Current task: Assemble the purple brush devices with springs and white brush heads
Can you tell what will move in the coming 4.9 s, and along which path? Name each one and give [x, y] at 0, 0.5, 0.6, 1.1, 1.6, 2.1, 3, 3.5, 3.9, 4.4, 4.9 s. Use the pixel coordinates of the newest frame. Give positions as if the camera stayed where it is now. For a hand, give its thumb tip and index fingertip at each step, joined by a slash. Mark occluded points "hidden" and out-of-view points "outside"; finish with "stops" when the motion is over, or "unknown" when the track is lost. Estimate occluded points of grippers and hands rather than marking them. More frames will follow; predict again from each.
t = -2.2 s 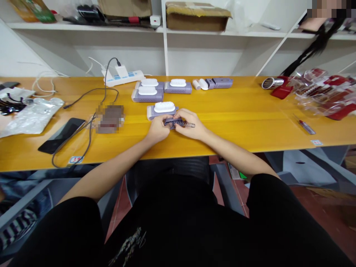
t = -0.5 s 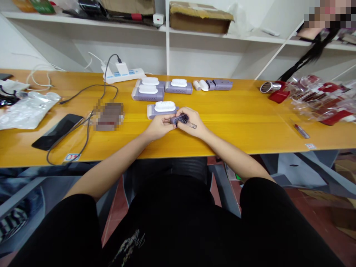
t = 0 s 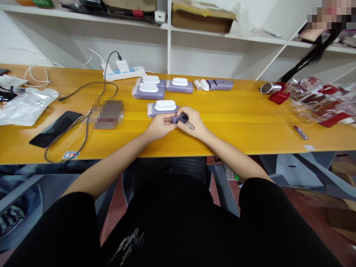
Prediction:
left hand: [180, 127]/[181, 118] [179, 127]/[181, 117] [179, 127]/[181, 117] [179, 128]/[182, 117] [178, 128]/[181, 117] [179, 127]/[180, 117] [176, 122]/[177, 115] [175, 119]/[175, 118] [178, 124]/[176, 109] [178, 125]/[176, 116] [176, 120]/[173, 114]
right hand: [177, 123]/[178, 117] [178, 123]/[179, 118] [178, 123]/[179, 118] [179, 123]/[179, 118] [179, 123]/[179, 118] [180, 122]/[179, 119] [176, 127]/[175, 114] [181, 127]/[180, 114] [185, 122]/[183, 111] [185, 126]/[181, 115] [187, 120]/[184, 111]

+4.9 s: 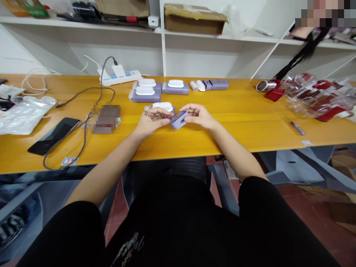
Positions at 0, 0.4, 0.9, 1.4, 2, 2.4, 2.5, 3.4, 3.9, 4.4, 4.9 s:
purple end cap with springs: [179, 119] [180, 119] [189, 114] [202, 113] [201, 112] [197, 112] [197, 112] [192, 112] [188, 113] stops
purple device with white brush head: [160, 110] [160, 110] [160, 110] [162, 111] [160, 111] [160, 112] [160, 111] [167, 113] [168, 114] stops
left hand: [173, 122]/[170, 115] [173, 123]/[170, 114] [164, 115]/[162, 93] [158, 124]/[157, 106] [156, 122]/[155, 106] [157, 121]/[156, 107] [157, 121]/[156, 107] [164, 122]/[163, 107] [166, 123]/[164, 107] [166, 124]/[166, 109] [166, 127]/[167, 111]
right hand: [183, 121]/[180, 112] [184, 120]/[179, 111] [192, 111]/[190, 105] [198, 108]/[198, 110] [200, 125]/[194, 105] [195, 122]/[192, 107] [193, 122]/[191, 107] [186, 121]/[186, 107] [183, 123]/[182, 109] [182, 124]/[183, 109] [179, 125]/[183, 111]

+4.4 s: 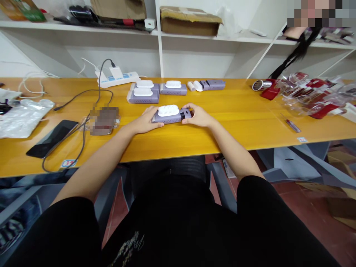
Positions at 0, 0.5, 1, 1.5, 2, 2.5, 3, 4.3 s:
left hand: [165, 125]/[164, 110] [165, 127]/[165, 111] [164, 127]/[165, 111] [164, 128]/[165, 112] [164, 128]/[165, 112] [165, 128]/[165, 112] [164, 127]/[164, 111] [162, 123]/[159, 104]
right hand: [180, 124]/[181, 110] [177, 126]/[180, 111] [177, 128]/[179, 111] [176, 129]/[176, 113] [174, 129]/[176, 113] [172, 128]/[174, 112] [179, 130]/[176, 106] [179, 125]/[177, 111]

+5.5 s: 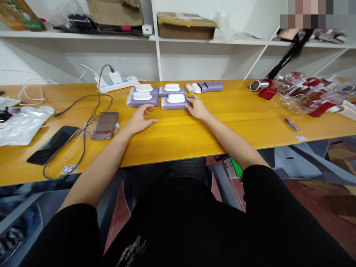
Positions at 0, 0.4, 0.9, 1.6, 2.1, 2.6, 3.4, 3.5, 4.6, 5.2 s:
purple device body with slots: [215, 87] [215, 87] [216, 87] [202, 117] [186, 128] [180, 130] stops
small white roller head: [190, 88] [190, 88] [190, 88] [190, 88] [190, 88] [190, 88] [192, 95] [193, 101] [167, 116] [172, 113]
translucent plastic cover: [189, 89] [189, 89] [189, 89] [189, 89] [189, 89] [189, 89] [191, 96] [193, 103] [165, 118] [159, 118]
left hand: [156, 120]/[153, 107] [157, 123]/[157, 112] [157, 122]/[158, 114] [159, 122]/[160, 116] [167, 135]/[167, 117] [166, 139]/[168, 124] [166, 128]/[168, 123] [166, 127]/[168, 122] [164, 123]/[163, 118] [161, 120]/[158, 112]
right hand: [183, 105]/[182, 98] [190, 91]/[189, 86] [206, 93]/[208, 83] [205, 120]/[197, 111] [185, 128]/[182, 119] [179, 124]/[175, 117] [193, 99]/[191, 99] [195, 105]/[193, 105] [170, 118]/[171, 112] [171, 116]/[169, 113]

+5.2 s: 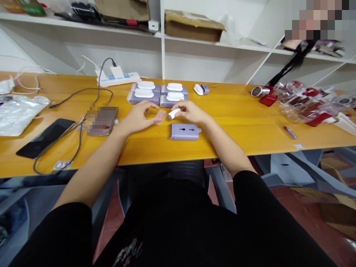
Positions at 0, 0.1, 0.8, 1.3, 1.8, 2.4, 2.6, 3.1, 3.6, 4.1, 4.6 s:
purple device body with slots: [185, 131] [185, 131] [181, 125] [178, 120] [178, 119] [179, 118] [179, 118] [178, 119] stops
small white roller head: [174, 113] [170, 114] [162, 118] [163, 120] [163, 119] [162, 116] [162, 115] [163, 117] [163, 118] [162, 117] [161, 116]
right hand: [172, 116]/[171, 113] [168, 116]/[167, 113] [176, 135]/[175, 118] [172, 130]/[171, 113] [172, 129]/[169, 111] [175, 126]/[168, 108] [175, 126]/[167, 108] [174, 127]/[166, 108] [173, 126]/[165, 109] [172, 125]/[165, 108] [171, 124]/[164, 107]

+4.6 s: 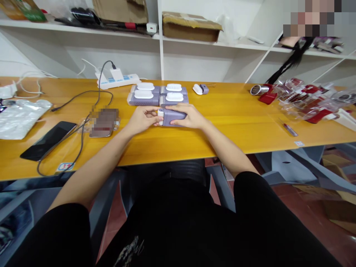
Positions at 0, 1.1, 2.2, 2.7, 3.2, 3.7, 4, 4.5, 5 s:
purple device body with slots: [175, 118] [176, 119] [183, 122] [180, 123] [179, 124] [178, 125] [176, 124] stops
small white roller head: [161, 116] [162, 118] [170, 121] [166, 122] [166, 124] [166, 124] [162, 124] hidden hidden
left hand: [165, 121]/[163, 113] [167, 122]/[164, 117] [167, 132]/[167, 114] [167, 132]/[166, 116] [168, 135]/[168, 117] [171, 135]/[170, 116] stops
right hand: [170, 124]/[164, 108] [171, 125]/[164, 109] [177, 121]/[174, 118] [174, 120]/[171, 117] [173, 121]/[169, 119] [172, 121]/[169, 119] [170, 121]/[171, 117] [192, 87]/[190, 87] [194, 96]/[194, 89]

